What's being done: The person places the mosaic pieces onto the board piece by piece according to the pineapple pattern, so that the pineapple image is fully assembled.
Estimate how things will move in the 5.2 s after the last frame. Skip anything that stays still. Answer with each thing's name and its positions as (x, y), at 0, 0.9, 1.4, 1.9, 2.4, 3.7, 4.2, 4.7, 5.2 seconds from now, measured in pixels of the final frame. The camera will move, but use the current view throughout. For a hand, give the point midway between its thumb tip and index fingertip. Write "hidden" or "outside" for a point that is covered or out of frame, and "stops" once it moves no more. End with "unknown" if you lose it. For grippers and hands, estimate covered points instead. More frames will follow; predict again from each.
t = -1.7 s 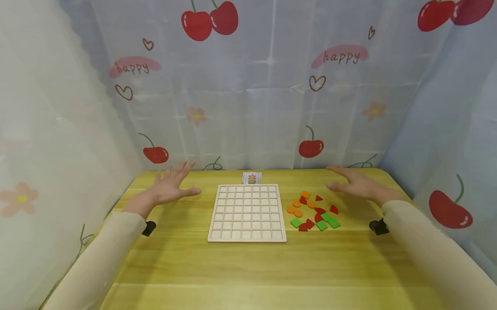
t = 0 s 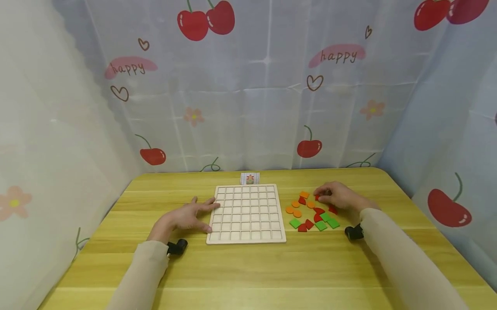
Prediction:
red triangle tile: (317, 197) (268, 185) (249, 191) (245, 196) stops
right hand: (318, 197) (270, 186) (250, 192) (246, 195) (247, 196) (306, 192) (311, 194) (325, 201) (335, 210)

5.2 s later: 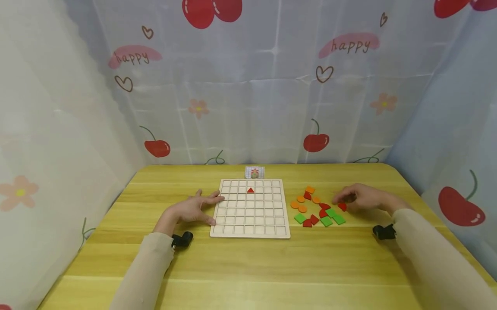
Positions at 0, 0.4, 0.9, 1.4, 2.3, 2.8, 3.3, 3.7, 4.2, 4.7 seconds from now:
red quarter-circle tile: (342, 206) (342, 205) (343, 205) (330, 195) (270, 186) (251, 190) (242, 195) stops
right hand: (342, 207) (342, 207) (345, 207) (332, 197) (273, 189) (253, 194) (244, 196) stops

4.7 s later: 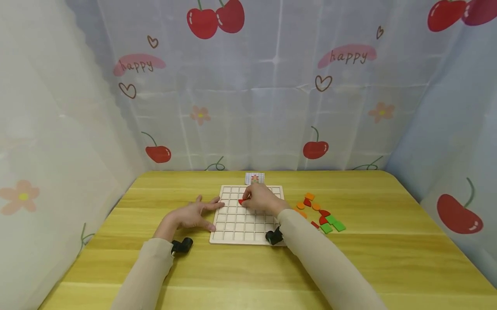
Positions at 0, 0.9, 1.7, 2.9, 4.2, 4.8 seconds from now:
orange square tile: (310, 196) hidden (314, 197) (319, 194) (254, 197) (250, 203)
right hand: (244, 204) (288, 189) (314, 198) (318, 194) (255, 199) (251, 205)

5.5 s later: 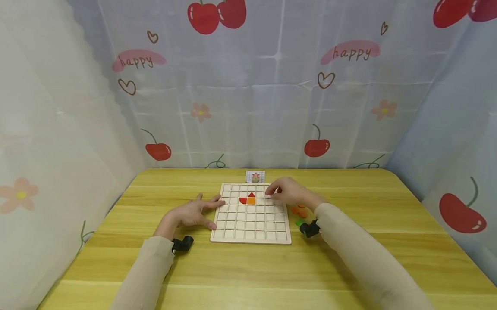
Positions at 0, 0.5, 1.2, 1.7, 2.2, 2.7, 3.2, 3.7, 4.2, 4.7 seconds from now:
red quarter-circle tile: hidden hidden (322, 196) (329, 199) (332, 200) (330, 199) (310, 190) (276, 189) (261, 197) (260, 199)
right hand: (271, 197) (304, 197) (320, 193) (331, 196) (333, 202) (329, 200) (309, 192) (276, 192) (260, 199) (259, 200)

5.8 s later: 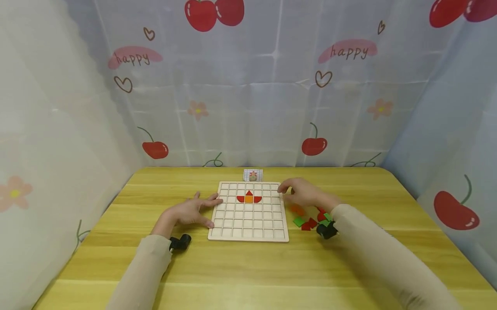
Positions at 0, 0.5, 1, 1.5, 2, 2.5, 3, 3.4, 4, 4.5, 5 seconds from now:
red quarter-circle tile: (323, 210) (323, 210) (323, 209) (332, 207) (336, 206) (336, 205) (317, 194) (290, 191) (254, 195) (240, 205) (240, 207)
right hand: (283, 196) (310, 198) (321, 203) (334, 205) (338, 207) (337, 206) (318, 195) (292, 193) (256, 198) (242, 205) (242, 208)

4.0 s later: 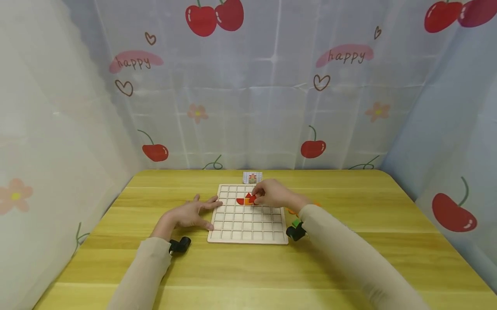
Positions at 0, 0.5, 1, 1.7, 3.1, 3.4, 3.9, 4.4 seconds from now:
red quarter-circle tile: (254, 197) (239, 207) stops
right hand: (255, 200) (242, 207) (242, 210) (248, 209) (320, 204) (318, 205) (319, 206) (310, 200)

